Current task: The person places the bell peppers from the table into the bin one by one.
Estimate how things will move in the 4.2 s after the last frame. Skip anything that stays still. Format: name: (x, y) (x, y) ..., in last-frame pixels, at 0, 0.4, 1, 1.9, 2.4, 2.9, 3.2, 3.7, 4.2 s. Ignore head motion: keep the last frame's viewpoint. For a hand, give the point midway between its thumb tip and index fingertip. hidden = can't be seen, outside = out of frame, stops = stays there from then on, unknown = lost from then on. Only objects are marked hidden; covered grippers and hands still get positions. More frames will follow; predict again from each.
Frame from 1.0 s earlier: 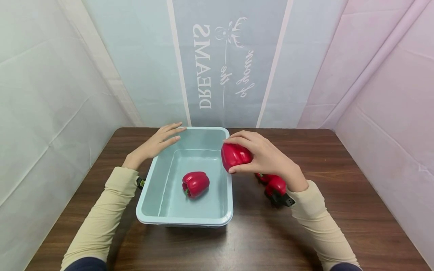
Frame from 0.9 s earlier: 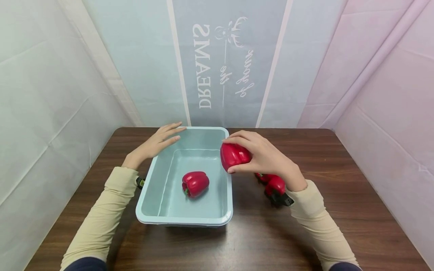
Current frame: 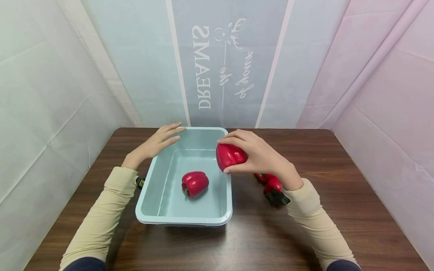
red bell pepper: (231, 157) (226, 144) (225, 143) (219, 160) (218, 160) (215, 159) stops
right hand: (225, 158) (223, 155) (221, 155) (216, 159) (215, 159) (212, 158) (211, 158) stops

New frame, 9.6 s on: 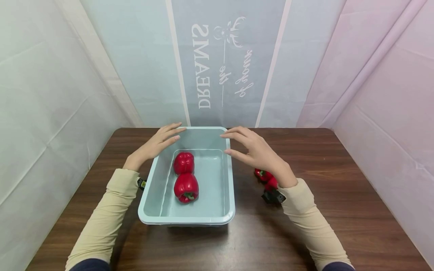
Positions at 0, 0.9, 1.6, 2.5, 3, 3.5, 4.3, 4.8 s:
right hand: (227, 146) (230, 151) (233, 147) (234, 147) (236, 148) (238, 149) stops

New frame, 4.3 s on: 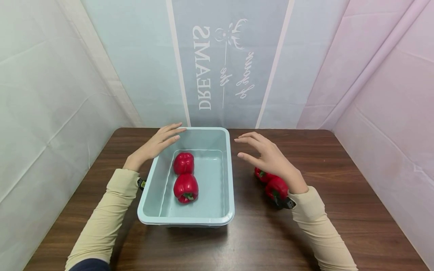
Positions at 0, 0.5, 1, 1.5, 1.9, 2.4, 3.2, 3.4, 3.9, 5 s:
right hand: (241, 149) (242, 152) (242, 159) (245, 161) (246, 158) (246, 154) (248, 153) (249, 154) (251, 156) (255, 157)

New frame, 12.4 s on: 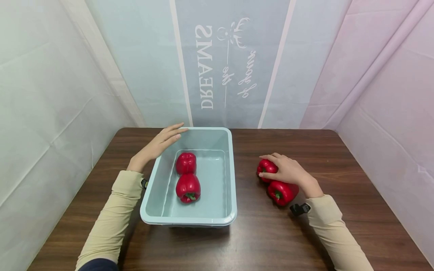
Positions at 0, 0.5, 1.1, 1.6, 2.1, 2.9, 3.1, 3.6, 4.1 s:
red bell pepper: (268, 171) (268, 171) (268, 169) (267, 168) (267, 167) (266, 165) (265, 164) stops
right hand: (265, 168) (265, 168) (266, 166) (265, 164) (264, 163) (262, 161) (262, 160) stops

